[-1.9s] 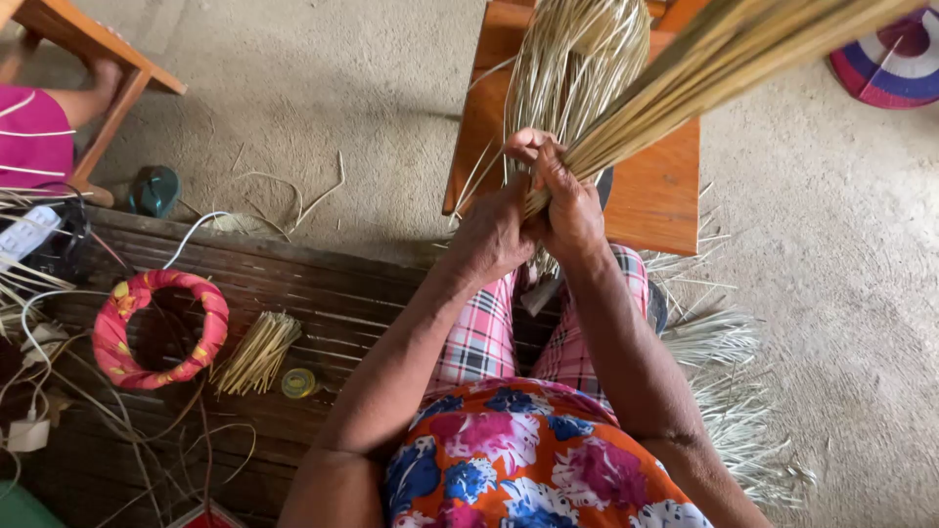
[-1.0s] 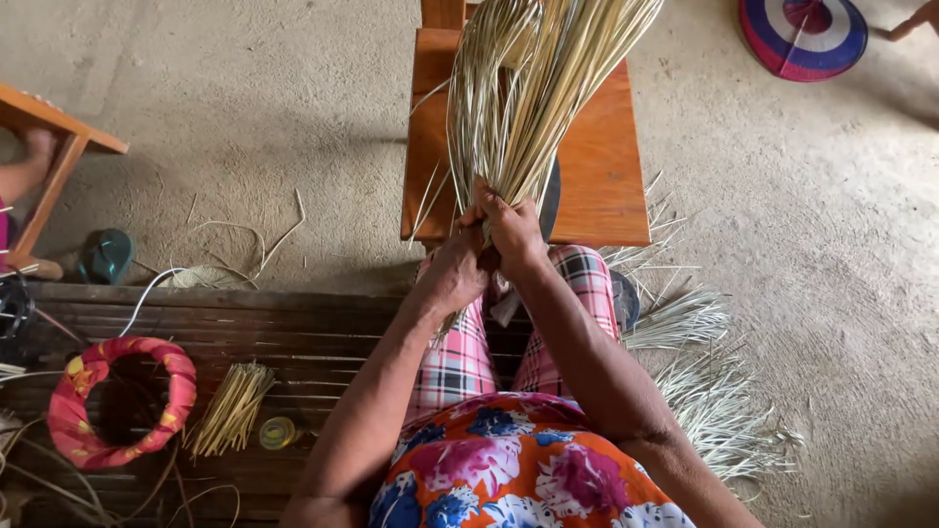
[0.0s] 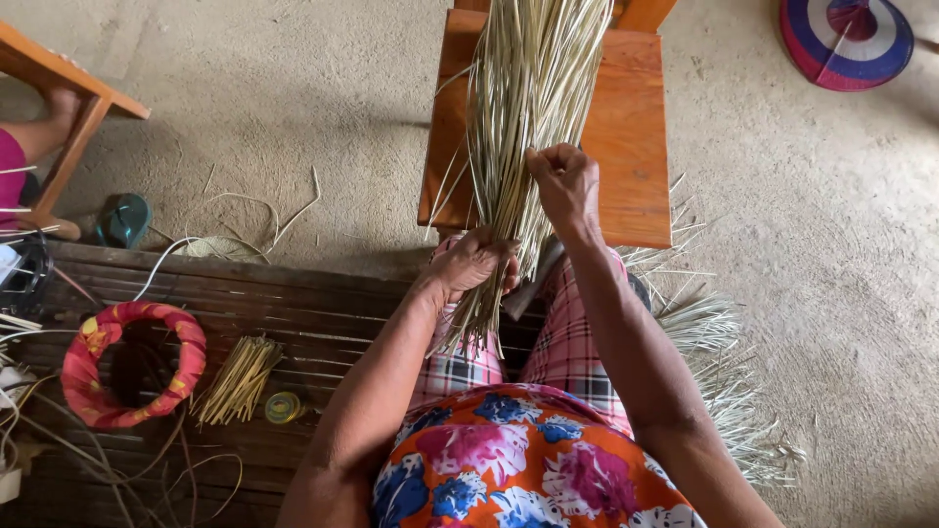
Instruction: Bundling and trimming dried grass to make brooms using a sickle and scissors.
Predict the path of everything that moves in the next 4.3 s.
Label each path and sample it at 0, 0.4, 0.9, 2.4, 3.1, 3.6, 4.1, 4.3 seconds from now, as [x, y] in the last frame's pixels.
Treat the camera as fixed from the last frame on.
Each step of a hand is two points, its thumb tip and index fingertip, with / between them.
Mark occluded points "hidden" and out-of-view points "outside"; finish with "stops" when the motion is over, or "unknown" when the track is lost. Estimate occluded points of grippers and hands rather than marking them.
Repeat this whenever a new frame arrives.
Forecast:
bundle of long dried grass: [525, 132] [526, 136] [520, 124] [518, 123] [544, 143] [553, 129] [557, 137] [559, 127]
left hand: [520, 238]/[515, 264] [523, 244]/[519, 271] [520, 246]/[518, 279] [486, 266]/[490, 248] [488, 260]/[486, 252] [494, 244]/[476, 222] [499, 257]/[489, 243] [498, 259]/[492, 253]
right hand: [532, 151]/[534, 162] [542, 145]/[547, 165] [506, 103]/[522, 130] [513, 204]/[479, 201] [485, 219]/[495, 214] [483, 187]/[489, 201] [499, 210]/[494, 210] [497, 218]/[483, 207]

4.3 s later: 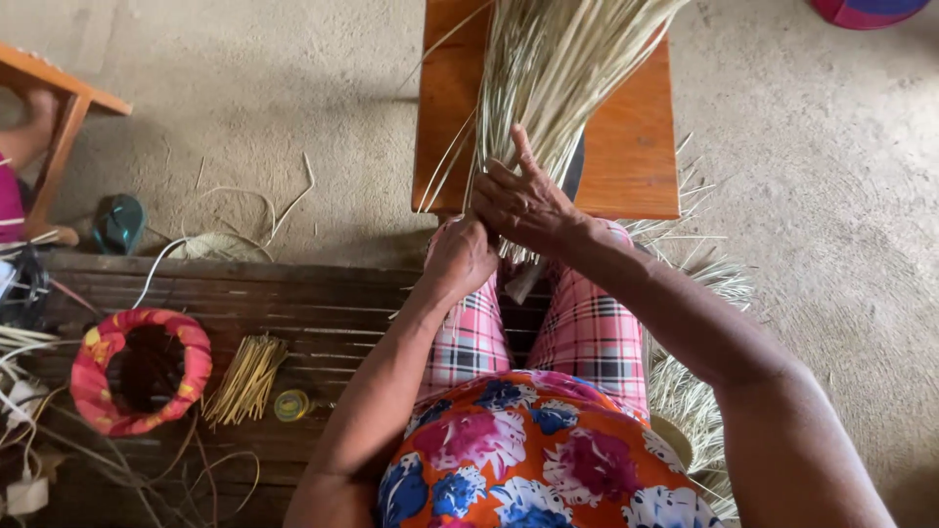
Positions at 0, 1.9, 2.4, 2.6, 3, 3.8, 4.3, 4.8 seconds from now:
bundle of long dried grass: [558, 103] [573, 113] [543, 132] [548, 137] [543, 143] [591, 158] [572, 188] [584, 190]
left hand: [500, 247]/[493, 240] [544, 243]/[528, 239] [542, 250]/[531, 259] [542, 251]/[531, 262] [543, 240]/[535, 256] [541, 259]/[531, 265] [534, 281]/[524, 285] [535, 285]/[524, 296]

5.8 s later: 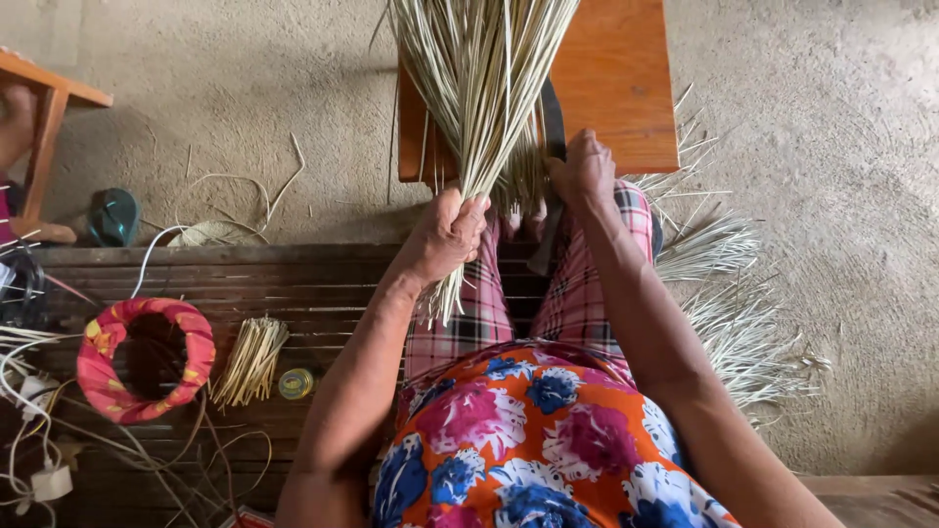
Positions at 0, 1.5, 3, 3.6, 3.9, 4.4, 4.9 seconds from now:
bundle of long dried grass: [491, 103] [518, 114] [534, 129] [514, 126] [508, 127] [510, 125] [516, 131]
sickle: [555, 154] [514, 207] [444, 221] [445, 218] [444, 217] [449, 218] hidden
left hand: [487, 198]/[485, 215] [478, 223]/[474, 213] [458, 248]/[451, 258] [468, 241]/[464, 244] [475, 255]/[473, 254] [471, 257]/[469, 264] [477, 242]/[468, 230]
right hand: [549, 161]/[573, 146] [515, 234]/[519, 226] [469, 239]/[484, 268] [476, 234]/[487, 262] [476, 236]/[488, 264] [475, 240]/[484, 263] [484, 231]/[486, 258]

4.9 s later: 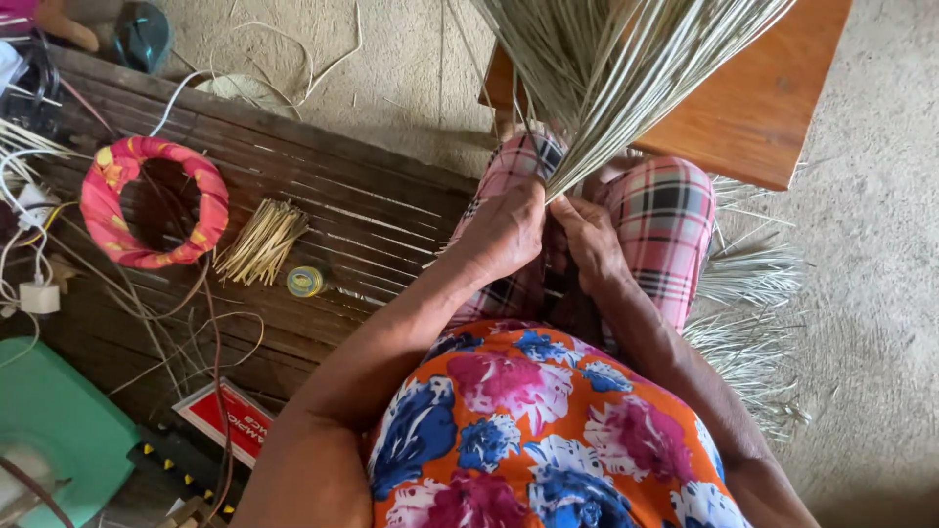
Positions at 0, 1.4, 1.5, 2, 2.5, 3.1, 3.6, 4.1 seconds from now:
bundle of long dried grass: [638, 95] [652, 111] [644, 119] [674, 125] [655, 127] [661, 127] [689, 113] [676, 107]
left hand: [545, 206]/[538, 190] [552, 213]/[544, 206] [551, 212]/[545, 210] [550, 208]/[550, 197] [539, 229]/[528, 219] [543, 221]/[531, 221] [575, 208]/[585, 200] [560, 203]/[552, 201]
right hand: [555, 195]/[546, 225] [570, 196]/[558, 221] [571, 197]/[560, 222] [574, 197]/[561, 224] [567, 203]/[562, 242] [565, 203]/[561, 237] [580, 211]/[573, 241] [575, 204]/[576, 236]

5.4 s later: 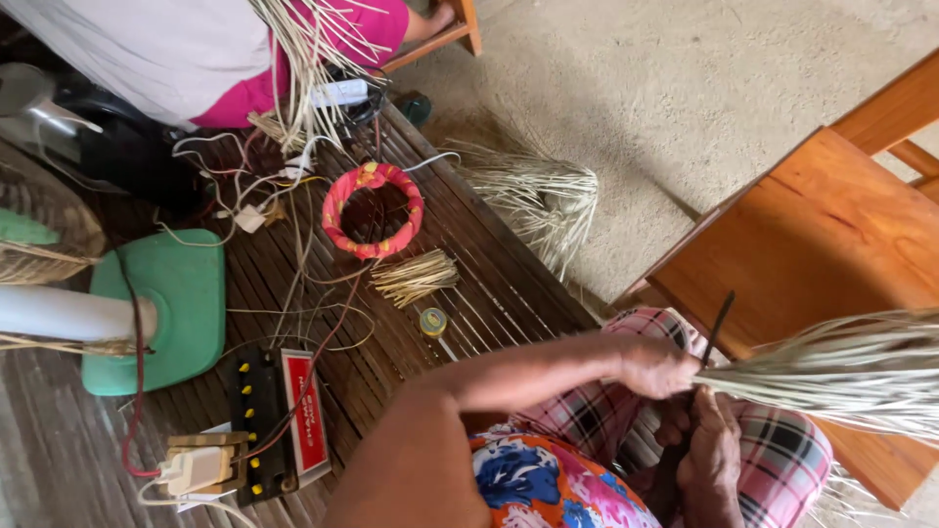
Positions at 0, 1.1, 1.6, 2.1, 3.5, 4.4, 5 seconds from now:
bundle of long dried grass: [822, 374] [809, 391] [801, 389] [805, 398] [819, 388] [805, 386] [784, 374]
sickle: [707, 352] [708, 359] [704, 363] [710, 370] [680, 344] stops
left hand: [679, 377]/[661, 359] [676, 381]/[681, 378] [669, 393]/[656, 392] [686, 365]/[689, 353] [649, 292]/[679, 334] [625, 387]/[624, 382] [659, 385]/[637, 379]
right hand: [703, 388]/[700, 414] [701, 390]/[691, 414] [697, 398]/[694, 411] [701, 396]/[683, 411] [683, 386]/[666, 412] [691, 372]/[662, 405] [687, 370]/[670, 388]

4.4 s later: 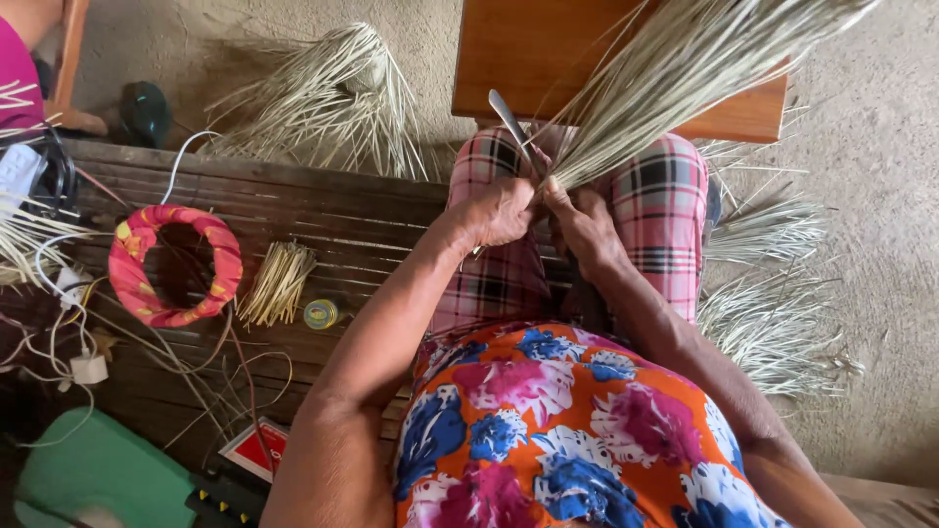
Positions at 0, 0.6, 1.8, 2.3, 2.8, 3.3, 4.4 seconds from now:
bundle of long dried grass: [660, 95] [630, 105] [599, 125] [596, 127] [604, 119] [618, 104] [648, 94]
left hand: [524, 222]/[522, 216] [540, 205]/[522, 213] [533, 207]/[518, 217] [537, 209]/[518, 217] [536, 216]/[521, 218] [537, 207]/[530, 200] [547, 211]/[543, 205]
right hand: [550, 177]/[549, 224] [548, 177]/[551, 199] [542, 187]/[541, 198] [540, 201]/[539, 206] [542, 197]/[542, 212] [550, 187]/[549, 212] [557, 185]/[563, 225]

